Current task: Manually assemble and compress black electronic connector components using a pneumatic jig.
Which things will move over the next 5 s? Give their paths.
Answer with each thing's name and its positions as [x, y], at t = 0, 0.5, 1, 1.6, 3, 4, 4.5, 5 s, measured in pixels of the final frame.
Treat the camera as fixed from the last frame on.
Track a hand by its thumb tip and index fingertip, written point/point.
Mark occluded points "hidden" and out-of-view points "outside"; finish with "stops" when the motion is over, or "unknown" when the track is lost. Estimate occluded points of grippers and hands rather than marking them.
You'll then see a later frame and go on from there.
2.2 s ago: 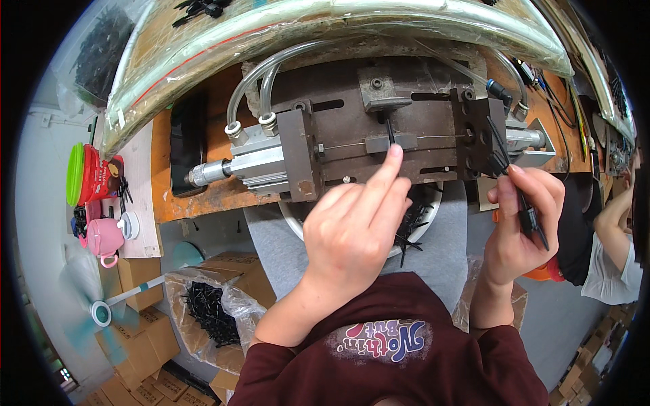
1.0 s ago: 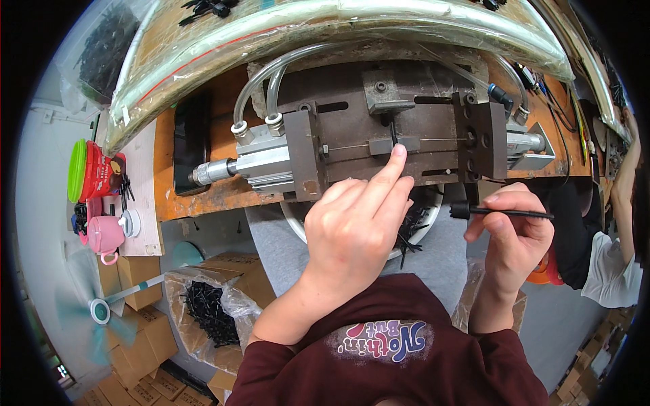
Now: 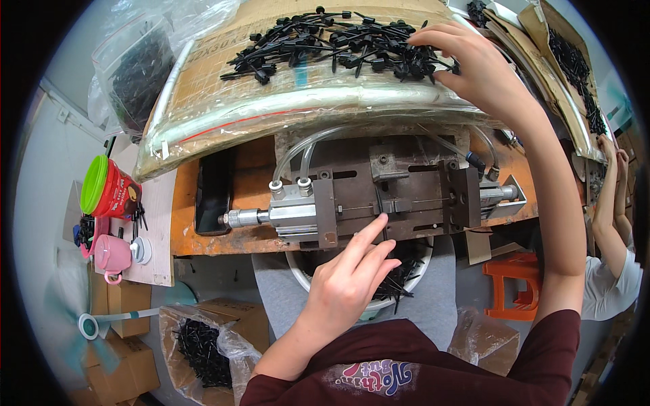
black plastic wand with cap: [382, 211] [391, 203] [391, 203] [394, 221] hidden hidden hidden hidden
bunch of black plastic wands: hidden [385, 63] [357, 62] [362, 57] [440, 13] [510, 172] [496, 221] [474, 248]
black plastic wand with cap: hidden hidden hidden hidden hidden [386, 249] [388, 208] [389, 202]
left hand: [394, 264]/[389, 246] [402, 254]/[395, 240] [400, 253]/[393, 241] [401, 288]/[397, 272] [396, 321]/[407, 289] [386, 293]/[390, 262] [394, 257]/[395, 241] [395, 252]/[393, 237]
right hand: [443, 67]/[416, 37] [413, 71]/[375, 47] [385, 73]/[345, 50] [375, 64]/[359, 46] outside [547, 182]/[535, 167] [529, 215]/[510, 195] [501, 232]/[488, 220]

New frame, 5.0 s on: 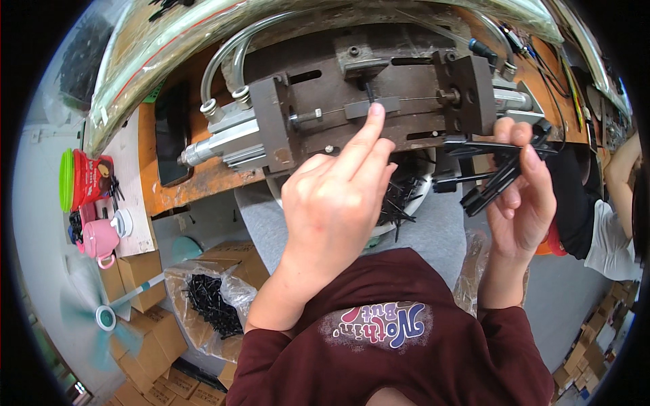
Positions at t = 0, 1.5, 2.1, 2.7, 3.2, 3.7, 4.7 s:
bunch of black plastic wands: [493, 167] [317, 160] [280, 160] [292, 159] [288, 159] [267, 180] [299, 172]
black plastic wand with cap: hidden [458, 159] [373, 112] [369, 121] hidden hidden hidden
black plastic wand with cap: hidden hidden hidden [379, 210] [398, 135] [376, 111] hidden
left hand: [387, 169]/[382, 149] [332, 183]/[324, 147] [298, 192]/[315, 163] [310, 180]/[340, 171] [311, 189]/[329, 182] [281, 187]/[315, 177] [318, 190]/[337, 189]
right hand: [529, 149]/[510, 131] [482, 177]/[489, 136] [383, 159]/[378, 143] [379, 252]/[359, 226] [396, 194]/[398, 166] [387, 172]/[387, 152] [398, 184]/[386, 164]

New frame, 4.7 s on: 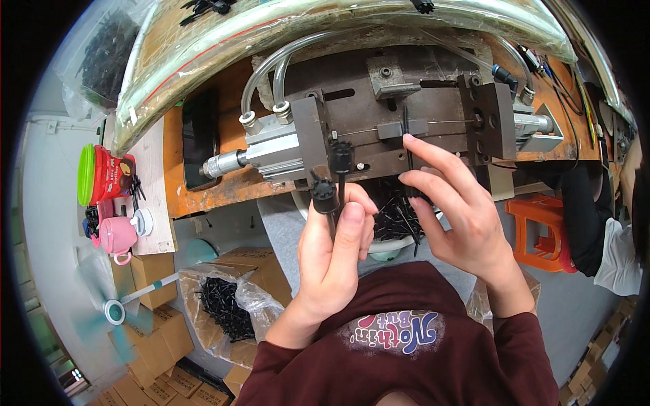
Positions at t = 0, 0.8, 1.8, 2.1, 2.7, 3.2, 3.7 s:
bunch of black plastic wands: [333, 188] [394, 239] [350, 227] [367, 261] [319, 220] [332, 219] [361, 206]
black plastic wand with cap: hidden hidden [404, 136] [408, 157] hidden hidden hidden
black plastic wand with cap: hidden hidden hidden [400, 249] [411, 158] [403, 129] [409, 152]
left hand: [351, 205]/[367, 205] [388, 253]/[392, 236] [376, 238]/[369, 221] [385, 249]/[392, 227] [273, 214]/[344, 208] [249, 221]/[361, 201] [294, 210]/[389, 168]
right hand: [421, 202]/[411, 182] [426, 241]/[407, 207] [411, 192]/[411, 169] [441, 273]/[413, 232] [418, 212]/[434, 188] [407, 191]/[419, 176] [383, 259]/[372, 243]

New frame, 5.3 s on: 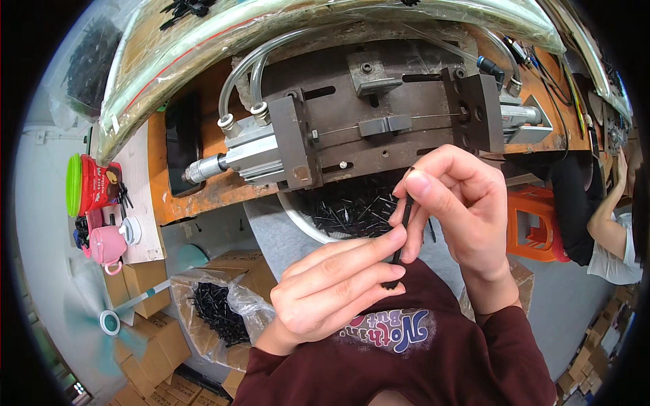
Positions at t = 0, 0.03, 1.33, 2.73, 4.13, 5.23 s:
black plastic wand with cap: [402, 228] [402, 229] [388, 128] hidden hidden hidden
left hand: [391, 290]/[388, 265] [390, 290]/[388, 265] [334, 213]/[319, 216] [284, 215]/[268, 201] outside [397, 197]/[398, 174]
right hand: [416, 177]/[402, 192] [416, 179]/[402, 192] [424, 221]/[412, 186] [414, 213]/[407, 181] [402, 177]/[400, 164] outside

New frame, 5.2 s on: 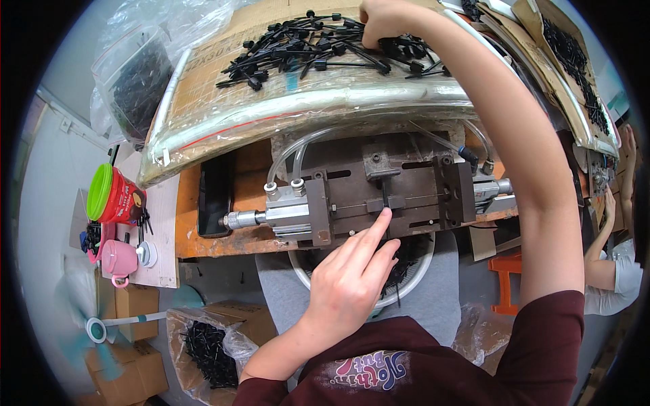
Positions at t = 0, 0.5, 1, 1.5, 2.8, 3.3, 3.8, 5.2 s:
bunch of black plastic wands: [401, 46] [402, 31] [412, 19] [438, 212] [450, 233] [467, 236] [471, 232] [448, 254]
black plastic wand with cap: hidden hidden hidden [382, 243] [386, 213] hidden hidden hidden
left hand: [390, 263]/[392, 245] [391, 252]/[390, 236] [391, 254]/[391, 238] [353, 267]/[349, 210] [408, 279]/[424, 256] [389, 257]/[390, 239] [409, 278]/[413, 247] [410, 290]/[414, 255]
right hand: [372, 50]/[372, 29] [380, 20]/[391, 18] [411, 4]/[412, 6] [416, 243]/[415, 224] [435, 238]/[427, 234] [472, 219]/[464, 217] [472, 223]/[467, 215] [459, 230]/[447, 239]

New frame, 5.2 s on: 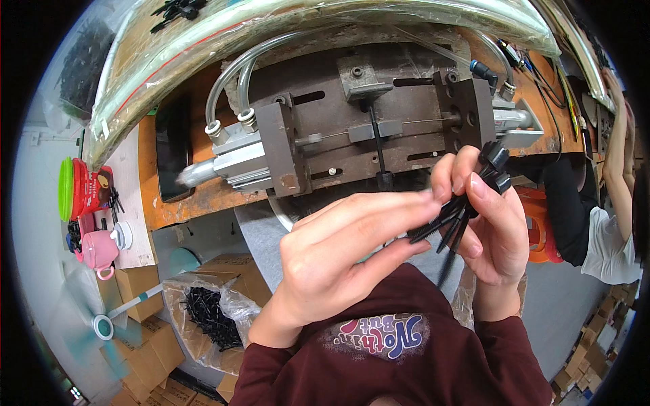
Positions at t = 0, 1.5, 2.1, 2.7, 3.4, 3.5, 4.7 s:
bunch of black plastic wands: [467, 203] [462, 187] [472, 190] [489, 176] [454, 187] [445, 188] hidden
black plastic wand with cap: hidden [396, 163] [376, 131] [377, 142] [378, 148] [378, 148] hidden
left hand: [415, 247]/[420, 203] [402, 234]/[417, 204] [386, 197]/[385, 173] [384, 210]/[387, 185] [409, 226]/[409, 189] [413, 235]/[414, 198] [389, 205]/[389, 182]
right hand: [482, 171]/[465, 182] [453, 193]/[456, 165] [460, 185]/[480, 175] [479, 175]/[480, 160] [449, 197]/[455, 182] [445, 201]/[449, 184] [431, 209]/[439, 188]

